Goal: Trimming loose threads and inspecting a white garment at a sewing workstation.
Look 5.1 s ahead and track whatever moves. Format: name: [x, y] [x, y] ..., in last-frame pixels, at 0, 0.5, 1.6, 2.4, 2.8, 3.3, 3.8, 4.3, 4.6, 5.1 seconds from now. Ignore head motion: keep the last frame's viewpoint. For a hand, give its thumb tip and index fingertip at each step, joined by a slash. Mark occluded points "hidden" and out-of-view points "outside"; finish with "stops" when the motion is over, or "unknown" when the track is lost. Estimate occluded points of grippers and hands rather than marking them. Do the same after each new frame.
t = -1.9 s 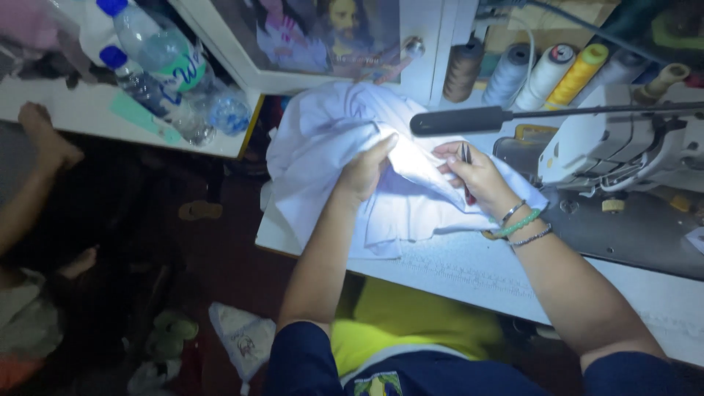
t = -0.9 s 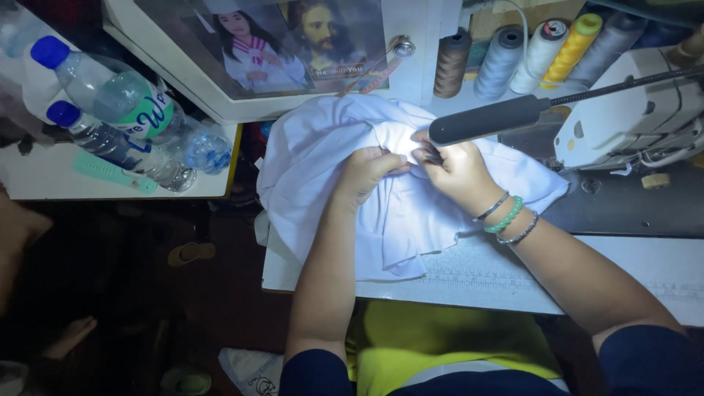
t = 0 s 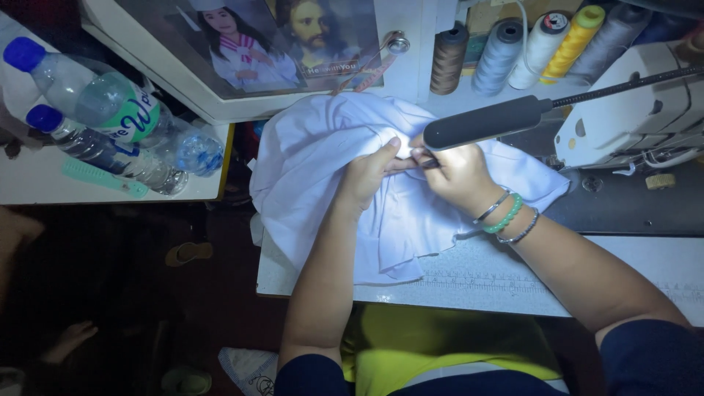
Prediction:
red-handled thread snips: [425, 158] hidden hidden hidden [457, 153] stops
left hand: [401, 135]/[416, 160] [371, 123]/[390, 138] [401, 129]/[393, 141] [412, 162]/[397, 134] [403, 150]/[387, 136] [383, 135]/[378, 132] [382, 135]/[381, 131] [388, 137]/[387, 131] stops
right hand: [410, 150]/[409, 146] [449, 127]/[440, 132] [434, 135]/[438, 151] [424, 147]/[429, 141] [429, 153]/[444, 145] [430, 160]/[440, 156] [428, 154]/[439, 156] [427, 143]/[443, 158] stops

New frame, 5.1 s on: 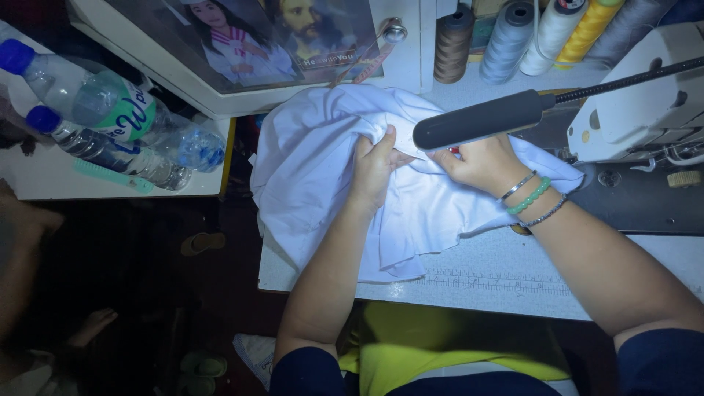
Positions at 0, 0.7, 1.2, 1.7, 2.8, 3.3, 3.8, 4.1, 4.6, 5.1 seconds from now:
left hand: [388, 131]/[388, 124] [399, 135]/[388, 121] [406, 136]/[387, 120] [412, 138]/[394, 120] [423, 137]/[412, 117] [423, 138]/[415, 122] [424, 139]/[415, 123] [423, 138]/[416, 124] [423, 137]/[417, 125] [420, 138]/[415, 136]

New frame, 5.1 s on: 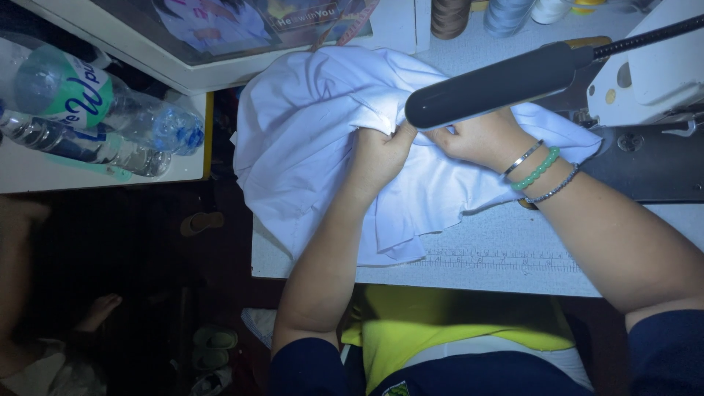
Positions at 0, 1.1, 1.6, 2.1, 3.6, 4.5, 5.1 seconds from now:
left hand: [417, 107]/[411, 104] [411, 105]/[410, 127] [416, 118]/[414, 120] [411, 106]/[412, 129] [415, 115]/[414, 129] [422, 110]/[420, 114] [424, 106]/[419, 115]

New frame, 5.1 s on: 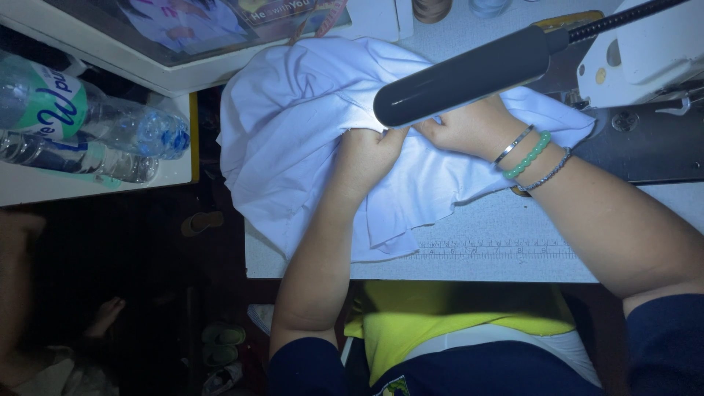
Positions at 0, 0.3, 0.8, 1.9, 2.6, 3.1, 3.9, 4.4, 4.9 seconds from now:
red-handled thread snips: [436, 119] [436, 118] [437, 119] [441, 114] [438, 120] hidden hidden hidden [453, 111]
left hand: [408, 96]/[404, 106] [406, 97]/[403, 105] [407, 103]/[404, 113] [396, 109]/[391, 99] [413, 125]/[395, 107] [380, 110]/[379, 109] [385, 115]/[374, 90] [389, 120]/[378, 90] [384, 129]/[377, 116]
right hand: [409, 106]/[424, 108] [409, 107]/[424, 108] [409, 109]/[423, 108] [402, 99]/[418, 112] [419, 105]/[430, 117] [431, 120]/[430, 121] [404, 102]/[419, 111] [410, 102]/[410, 106] [432, 113]/[436, 103]

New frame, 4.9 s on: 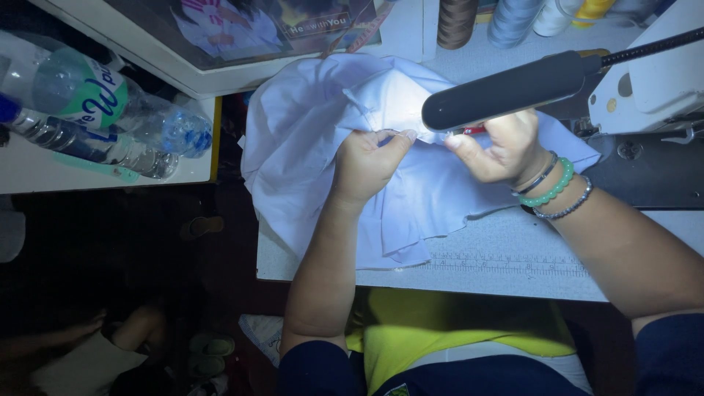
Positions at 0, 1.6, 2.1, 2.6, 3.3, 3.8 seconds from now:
red-handled thread snips: [471, 131] hidden hidden hidden [461, 146] [470, 161]
left hand: [403, 144]/[397, 132] [393, 114]/[391, 98] [357, 102]/[383, 82] [411, 121]/[425, 122] [419, 135]/[414, 124] [424, 129]/[429, 129]

